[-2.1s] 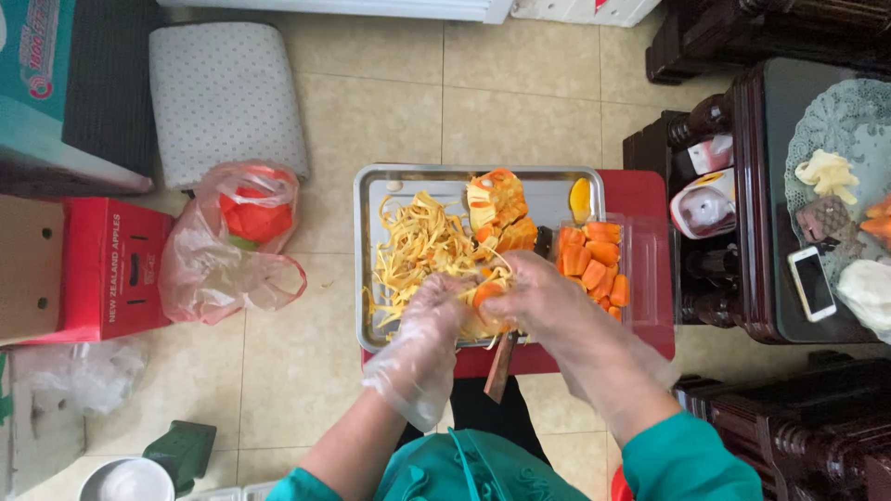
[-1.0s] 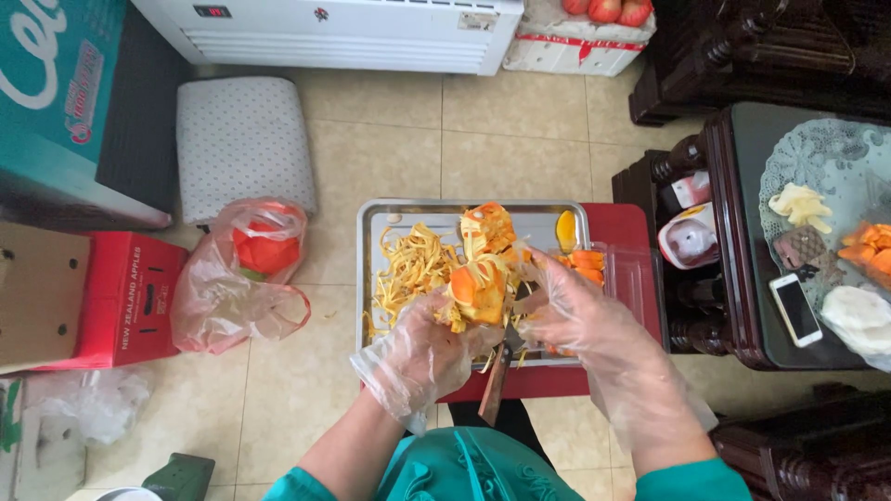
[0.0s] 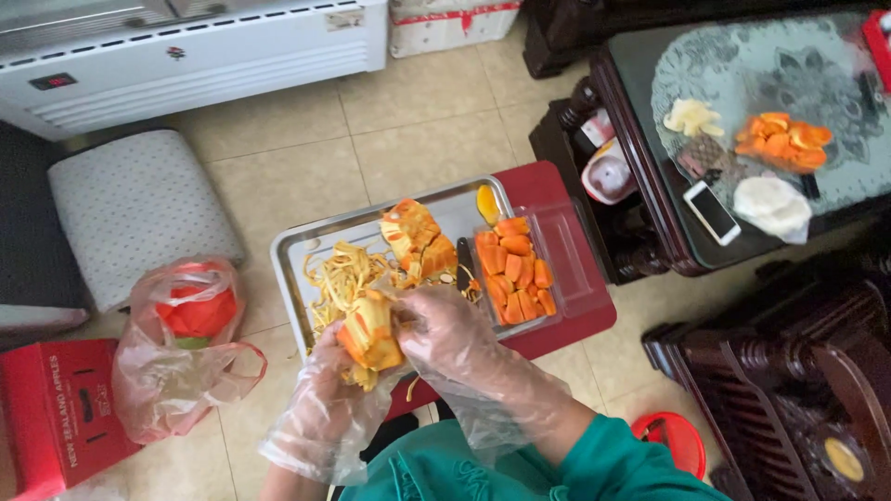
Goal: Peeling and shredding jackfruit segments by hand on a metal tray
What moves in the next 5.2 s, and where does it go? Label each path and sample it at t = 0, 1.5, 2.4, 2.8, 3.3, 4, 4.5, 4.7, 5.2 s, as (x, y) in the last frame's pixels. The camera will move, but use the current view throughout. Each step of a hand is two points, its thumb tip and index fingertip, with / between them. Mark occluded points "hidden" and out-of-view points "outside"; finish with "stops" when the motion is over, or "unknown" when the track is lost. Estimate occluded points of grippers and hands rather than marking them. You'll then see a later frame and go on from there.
orange jackfruit chunk: (369, 337) (364, 321) (380, 326) (383, 326) (369, 311) (388, 307) (363, 314) (363, 309) (356, 303)
left hand: (365, 364)/(360, 325) (335, 294)/(379, 288) (378, 290)/(402, 301) (382, 329)/(405, 322) (294, 305)/(346, 300) (310, 292)/(366, 275) (308, 302)/(362, 278) (315, 301)/(348, 270) (323, 291)/(331, 261)
right hand: (395, 328)/(389, 302) (400, 302)/(407, 291) (404, 290)/(398, 292) (408, 302)/(383, 284) (406, 318)/(397, 287) (427, 306)/(415, 280) (421, 304)/(408, 291) (390, 324)/(386, 313) (396, 310)/(392, 297)

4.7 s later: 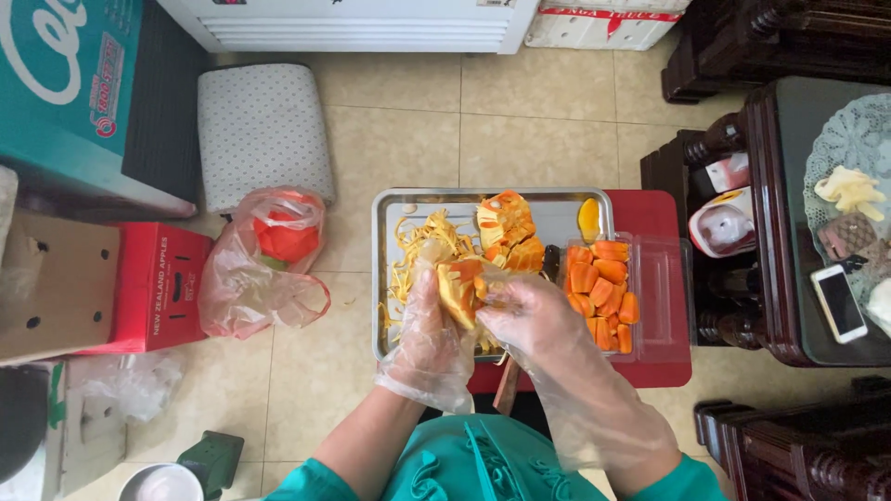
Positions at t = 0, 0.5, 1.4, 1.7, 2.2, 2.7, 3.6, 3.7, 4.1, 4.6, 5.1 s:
orange jackfruit chunk: (462, 289) (460, 282) (464, 296) (464, 298) (437, 283) (480, 268) (463, 298) (462, 299) (463, 298) (462, 291) (471, 306)
left hand: (422, 267)/(455, 246) (439, 261)/(448, 234) (453, 252)/(443, 248) (444, 265)/(428, 262) (405, 263)/(447, 258) (436, 248)/(454, 232) (446, 272)/(464, 250) (443, 270)/(458, 249) (436, 283)/(452, 260) (431, 276)/(458, 260) (444, 280)/(465, 257)
right hand: (485, 312)/(483, 301) (494, 300)/(492, 286) (494, 286)/(498, 296) (494, 279)/(494, 289) (512, 264)/(508, 268) (504, 284)/(502, 262) (495, 292)/(503, 296) (496, 294)/(504, 297) (535, 298)/(521, 279) (515, 319)/(515, 270) (501, 313)/(509, 308)

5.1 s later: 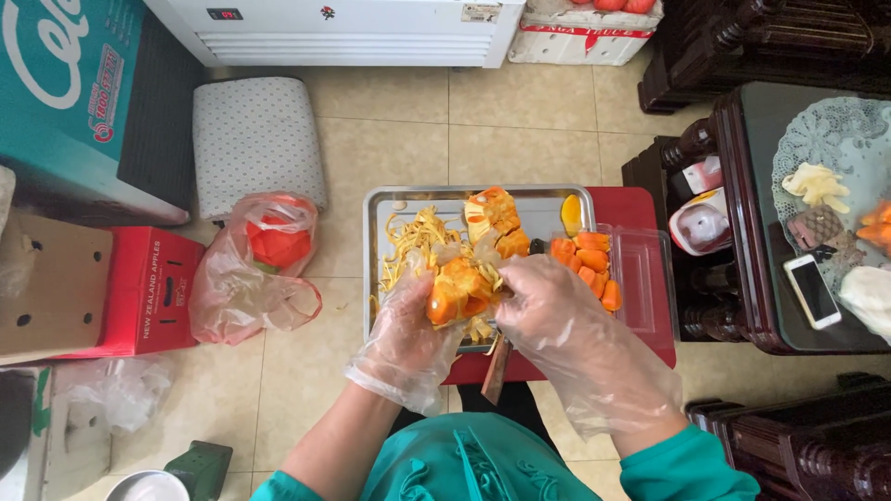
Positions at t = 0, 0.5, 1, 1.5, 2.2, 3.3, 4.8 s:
orange jackfruit chunk: (459, 291) (454, 287) (472, 275) (462, 288) (473, 301) stops
handful of yellow jackfruit strips: hidden hidden (526, 282) (504, 306) (498, 298) (493, 295) (489, 287)
left hand: (433, 268)/(453, 248) (424, 264)/(454, 250) (446, 268)/(446, 239) (448, 286)/(455, 252) (467, 286)/(480, 267) (483, 300)/(467, 275) (477, 295)/(463, 273)
right hand: (487, 293)/(494, 288) (502, 305)/(481, 260) (518, 282)/(525, 262) (497, 310)/(513, 281) (493, 298)/(473, 275) (496, 303)/(499, 303) (500, 299)/(480, 279)

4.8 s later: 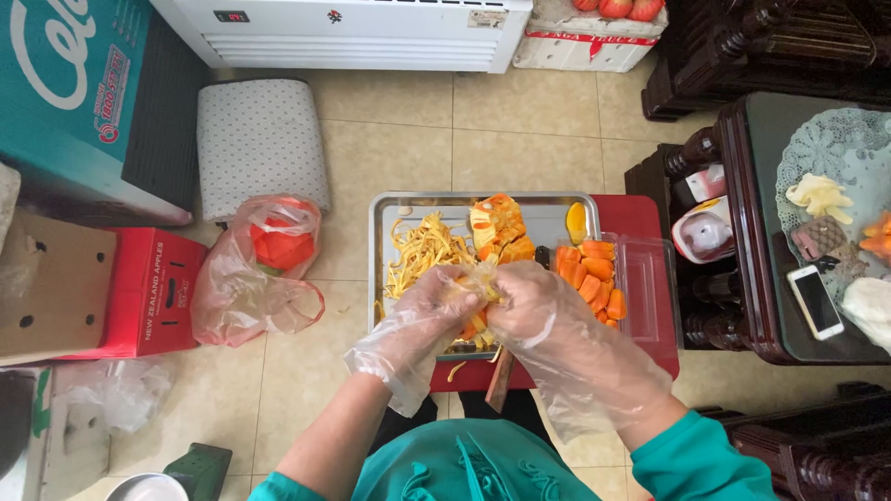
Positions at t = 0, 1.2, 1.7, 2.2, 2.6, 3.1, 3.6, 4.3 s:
orange jackfruit chunk: (473, 299) (455, 287) (473, 299) (476, 304) (484, 300) (484, 303) (468, 306) (466, 324)
handful of yellow jackfruit strips: (490, 287) (536, 279) (515, 278) (526, 283) (532, 275) (506, 283) (503, 283) (499, 299)
left hand: (479, 294)/(464, 272) (436, 274)/(464, 241) (497, 314)/(488, 238) (506, 322)/(479, 236) (503, 317)/(469, 240) (516, 322)/(480, 243) (477, 311)/(467, 242) (475, 314)/(494, 273)
right hand: (501, 299)/(482, 279) (515, 275)/(523, 254) (490, 285)/(492, 259) (513, 301)/(517, 266) (518, 296)/(526, 260) (520, 312)/(498, 255) (518, 303)/(499, 262) (524, 322)/(499, 301)

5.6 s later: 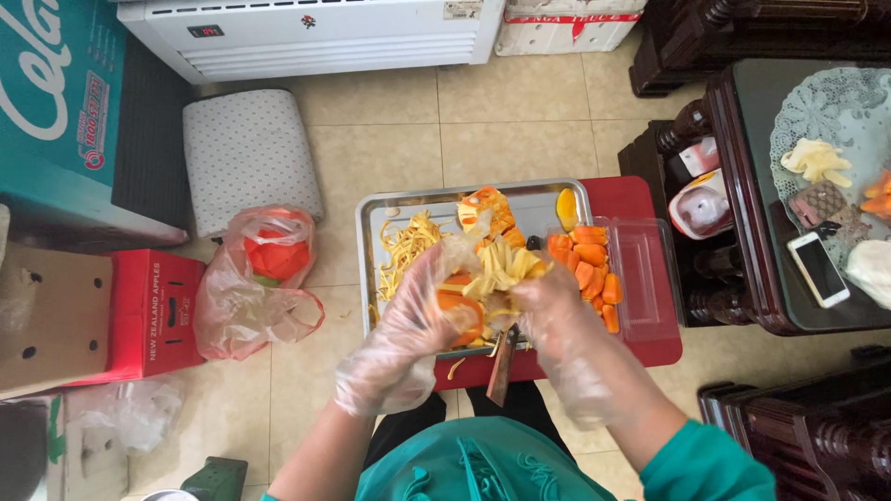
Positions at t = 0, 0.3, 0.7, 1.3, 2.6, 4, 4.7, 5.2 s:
orange jackfruit chunk: (461, 305) (471, 284) (479, 306) (460, 290) (396, 284) (468, 301) (469, 291) (453, 293)
handful of yellow jackfruit strips: (507, 270) (568, 247) (492, 293) (520, 263) hidden hidden hidden hidden
left hand: (481, 326)/(466, 237) (490, 331)/(458, 247) (496, 350)/(472, 255) (485, 321)/(451, 243) (361, 280)/(394, 225) (459, 329)/(461, 265) (461, 319)/(460, 261) (416, 281)/(442, 248)
right hand: (511, 284)/(522, 259) (535, 274)/(549, 241) (475, 302)/(499, 300) (509, 278)/(509, 260) (471, 314)/(457, 270) (513, 279)/(516, 262) (505, 267)/(493, 254) (507, 289)/(511, 270)

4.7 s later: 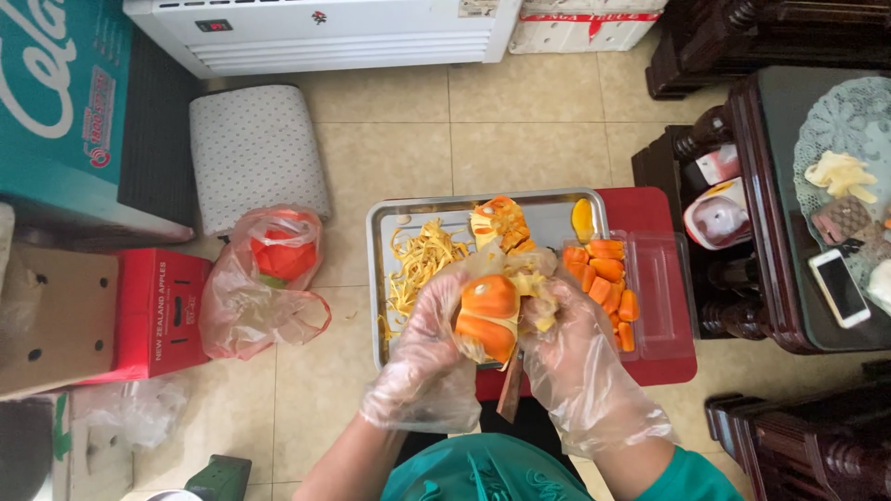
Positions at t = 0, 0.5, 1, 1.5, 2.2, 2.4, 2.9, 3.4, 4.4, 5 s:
orange jackfruit chunk: (487, 316) (469, 315) (456, 316) (451, 321) (399, 317) (399, 315) (383, 327) (417, 317) (474, 304) (531, 295)
left hand: (481, 348)/(479, 285) (433, 306)/(459, 269) (441, 288)/(444, 274) (429, 286)/(439, 278) (398, 289)/(389, 288) (393, 284)/(418, 261) (366, 301)/(401, 277) (402, 285)/(415, 285) (423, 276)/(457, 269) (427, 273)/(466, 258)
right hand: (525, 291)/(512, 276) (524, 309)/(529, 290) (498, 312)/(483, 296) (481, 317)/(500, 328) (516, 291)/(525, 278) (495, 317)/(492, 277) (481, 301)/(487, 258) (465, 305)/(464, 303) (475, 320)/(503, 269) (525, 319)/(525, 293)

